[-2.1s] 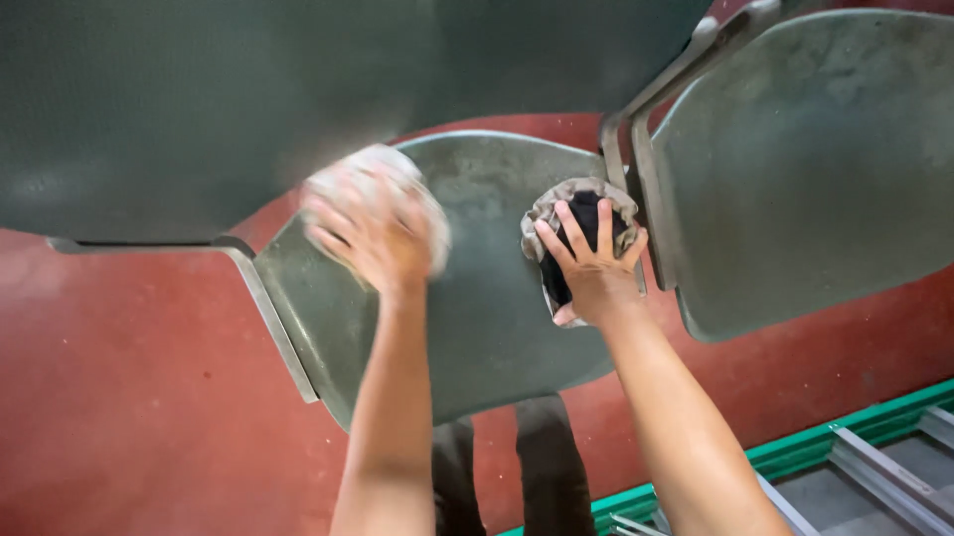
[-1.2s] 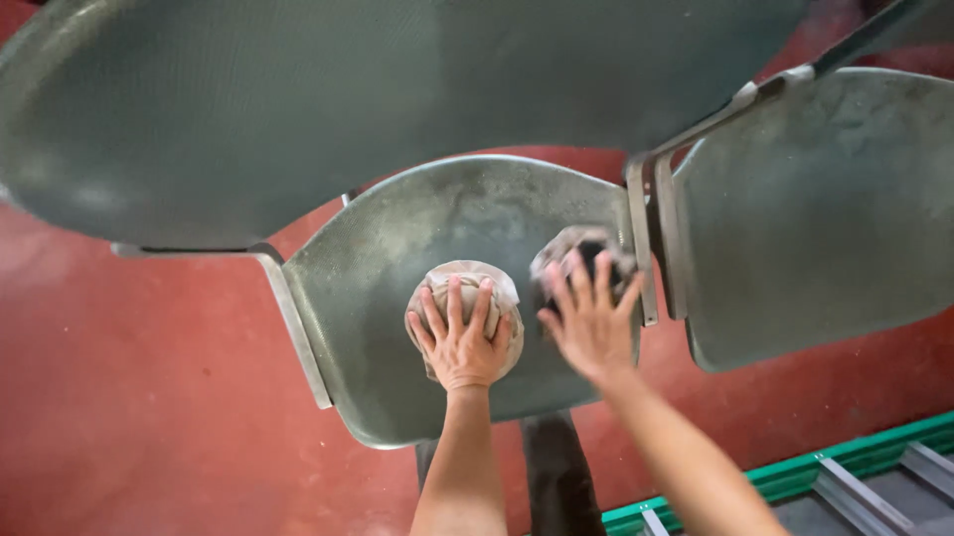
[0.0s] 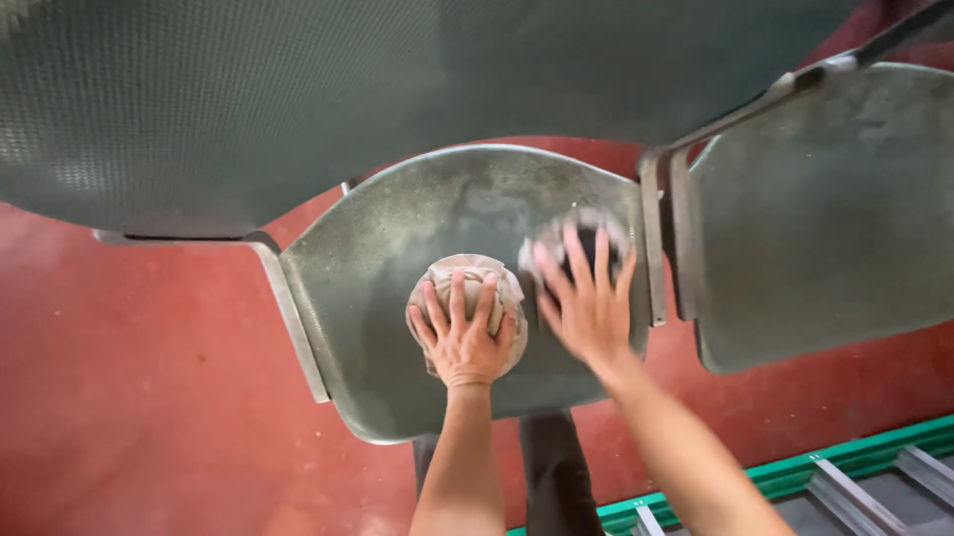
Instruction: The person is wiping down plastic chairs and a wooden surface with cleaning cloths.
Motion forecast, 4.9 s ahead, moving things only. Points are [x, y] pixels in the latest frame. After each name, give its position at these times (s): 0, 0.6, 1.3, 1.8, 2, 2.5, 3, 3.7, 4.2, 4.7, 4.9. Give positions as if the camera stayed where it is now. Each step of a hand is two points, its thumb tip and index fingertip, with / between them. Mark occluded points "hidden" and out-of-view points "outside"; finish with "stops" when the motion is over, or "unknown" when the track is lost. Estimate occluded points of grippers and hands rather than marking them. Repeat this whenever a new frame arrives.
round beige cleaning cloth: [467, 313] [463, 256] [344, 245] [393, 217] [412, 367] [361, 346] [373, 292] [490, 310] [369, 407] [494, 246] [405, 276]
grey cloth with black center: [578, 261] [560, 208] [566, 206] [570, 202] [567, 200] [581, 206] [505, 244] [567, 324] [537, 300] [552, 300] [541, 298]
left hand: [514, 311]/[496, 277] [508, 249]/[497, 212] [381, 225]/[348, 203] [446, 215]/[426, 179] [455, 356]/[435, 325] [397, 333]/[363, 307] [425, 286]/[391, 255] [528, 316]/[518, 282] [405, 375]/[369, 356] [542, 245]/[522, 225] [438, 269]/[416, 243]
right hand: [537, 290]/[534, 252] [521, 231]/[519, 190] [524, 227]/[523, 186] [525, 227]/[521, 183] [526, 225]/[523, 183] [538, 227]/[540, 183] [473, 281]/[481, 242] [523, 339]/[538, 310] [497, 318]/[492, 283] [500, 312]/[511, 285] [503, 314]/[504, 276]

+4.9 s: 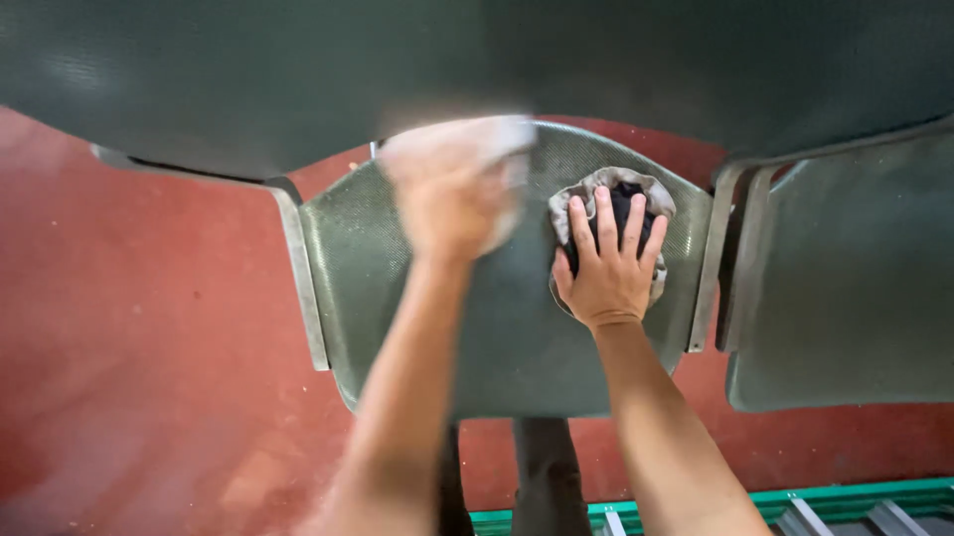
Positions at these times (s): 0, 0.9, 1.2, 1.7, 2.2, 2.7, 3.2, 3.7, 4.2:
round beige cleaning cloth: [459, 179] [400, 125] [350, 118] [512, 139] [590, 147] [651, 153] [497, 217] [529, 323] [526, 333]
grey cloth with black center: [610, 231] [606, 225] [613, 223] [610, 232] [609, 238] [619, 270] [622, 235] [624, 259] [619, 273]
left hand: [498, 177]/[479, 141] [336, 157]/[377, 108] [432, 152]/[443, 153] [529, 165]/[576, 139] [629, 146]/[685, 151] [667, 146]/[751, 159] [545, 216]/[532, 169] [574, 330]/[571, 291] [574, 331]/[578, 292]
right hand: [560, 246]/[573, 198] [562, 244]/[572, 193] [565, 242]/[574, 192] [565, 243]/[571, 194] [563, 252]/[569, 205] [567, 256]/[583, 236] [576, 249]/[588, 200] [583, 271]/[590, 228] [585, 294]/[578, 255]

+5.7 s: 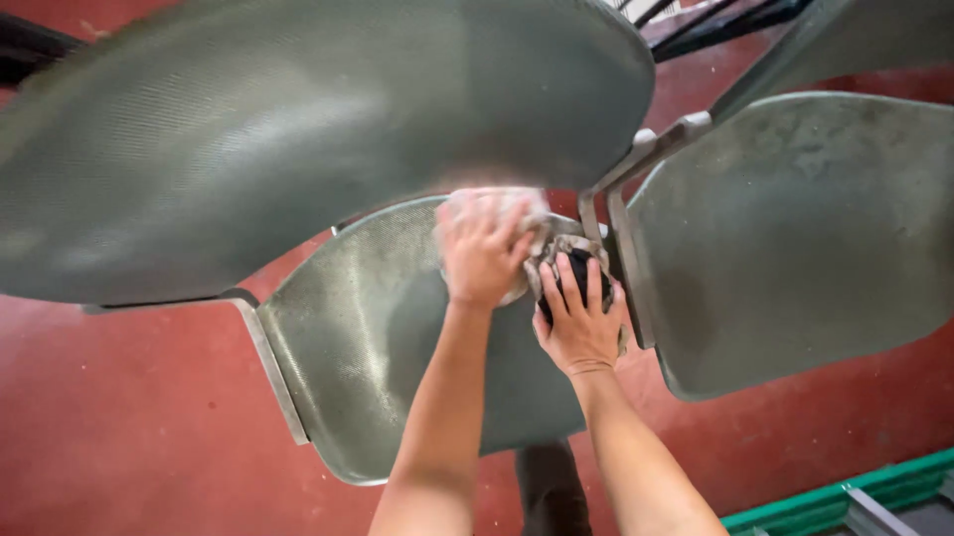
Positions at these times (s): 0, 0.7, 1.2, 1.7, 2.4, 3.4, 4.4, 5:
round beige cleaning cloth: [492, 238] [484, 257] [479, 274] [348, 416] [399, 399] [314, 430] [257, 389] [371, 384]
grey cloth with black center: [578, 283] [576, 282] [575, 286] [577, 286] [510, 368] [438, 382] [415, 373] [478, 409]
left hand: [527, 233]/[522, 200] [516, 261]/[512, 231] [506, 272]/[503, 242] [366, 389]/[324, 378] [439, 388]/[419, 360] [348, 403]/[287, 398] [303, 364]/[242, 356] [412, 382]/[392, 347]
right hand: [544, 300]/[541, 263] [544, 298]/[543, 260] [548, 300]/[545, 264] [550, 299]/[547, 266] [496, 395]/[497, 360] [398, 425]/[403, 367] [378, 432]/[387, 340] [441, 445]/[453, 394]

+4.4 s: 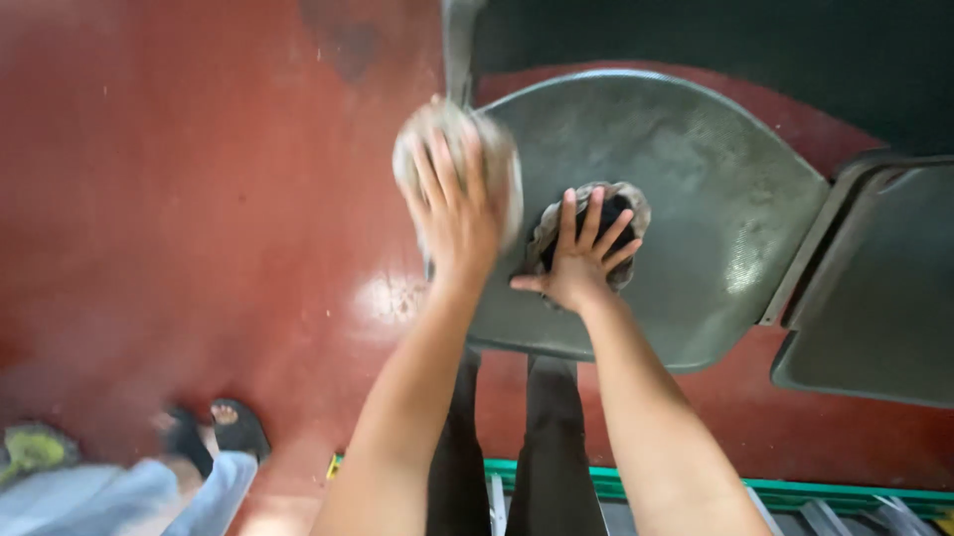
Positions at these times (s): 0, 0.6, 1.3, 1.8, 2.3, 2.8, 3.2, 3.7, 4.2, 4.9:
round beige cleaning cloth: [458, 179] [562, 227] [705, 287] [780, 197] [791, 301] [895, 201] [839, 153] [831, 240] [658, 325] [662, 287]
grey cloth with black center: [590, 238] [639, 298] [760, 343] [842, 352] [853, 353] [854, 349] [825, 349] [829, 355] [837, 362] [813, 366]
left hand: [510, 173]/[469, 132] [597, 243]/[602, 198] [725, 334]/[766, 299] [813, 222]/[849, 174] [800, 324]/[848, 300] [899, 221]/[912, 171] [830, 198]/[862, 172] [838, 281]/[868, 238] [646, 354]/[685, 349] [662, 316]/[697, 288]
right hand: [518, 282]/[575, 191] [584, 319]/[622, 274] [762, 326]/[804, 356] [869, 350]/[876, 366] [870, 347]/[869, 355] [876, 346]/[869, 355] [849, 348]/[850, 355] [852, 357]/[852, 363] [859, 362]/[855, 365] [780, 355]/[824, 366]

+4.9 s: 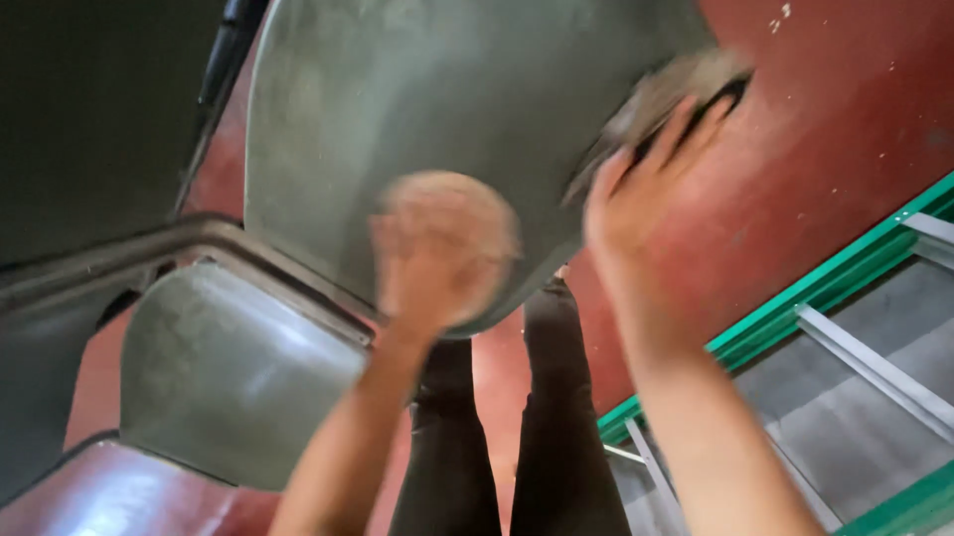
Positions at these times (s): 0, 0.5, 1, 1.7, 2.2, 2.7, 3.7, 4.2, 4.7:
round beige cleaning cloth: [447, 246] [409, 218] [335, 109] [336, 49] [309, 132] [487, 119] [641, 88] [553, 291] outside
grey cloth with black center: [659, 127] [535, 157] [584, 84] [590, 107] [590, 114] [600, 81] [735, 76] [609, 342] [799, 143]
left hand: [488, 257]/[474, 205] [451, 227]/[419, 177] [374, 74]/[300, 62] [367, 16]/outside [371, 134]/[315, 92] [549, 133]/[522, 82] [681, 130]/[708, 67] [561, 316]/[587, 267] outside
right hand: [614, 161]/[671, 110] [503, 201]/[512, 132] [529, 109]/[561, 43] [539, 138]/[565, 66] [537, 139]/[562, 73] [561, 117]/[576, 57] [716, 117]/[753, 69] [598, 331]/[592, 318] [827, 150]/[779, 161]

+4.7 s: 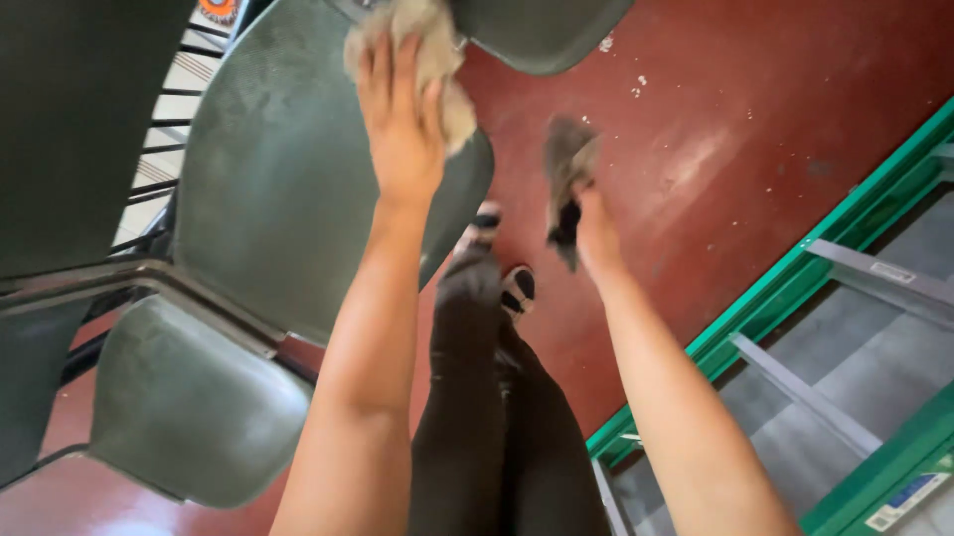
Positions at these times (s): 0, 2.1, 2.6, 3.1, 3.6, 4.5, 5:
round beige cleaning cloth: [408, 74] [397, 213] [424, 14] [462, 219] [527, 78] [606, 142] [579, 147]
grey cloth with black center: [569, 186] [638, 23] [636, 13] [635, 11] [652, 22] [691, 179] [691, 106]
left hand: [440, 95]/[416, 49] [417, 206]/[383, 180] [534, 18]/outside [517, 226]/[506, 186] [573, 27]/[557, 43] [643, 156]/[676, 110] [643, 117]/[628, 84]
right hand: [585, 192]/[565, 201] [637, 20]/outside [635, 12]/outside [632, 7]/outside [653, 6]/outside [750, 163]/[699, 163] [719, 100]/[756, 68]

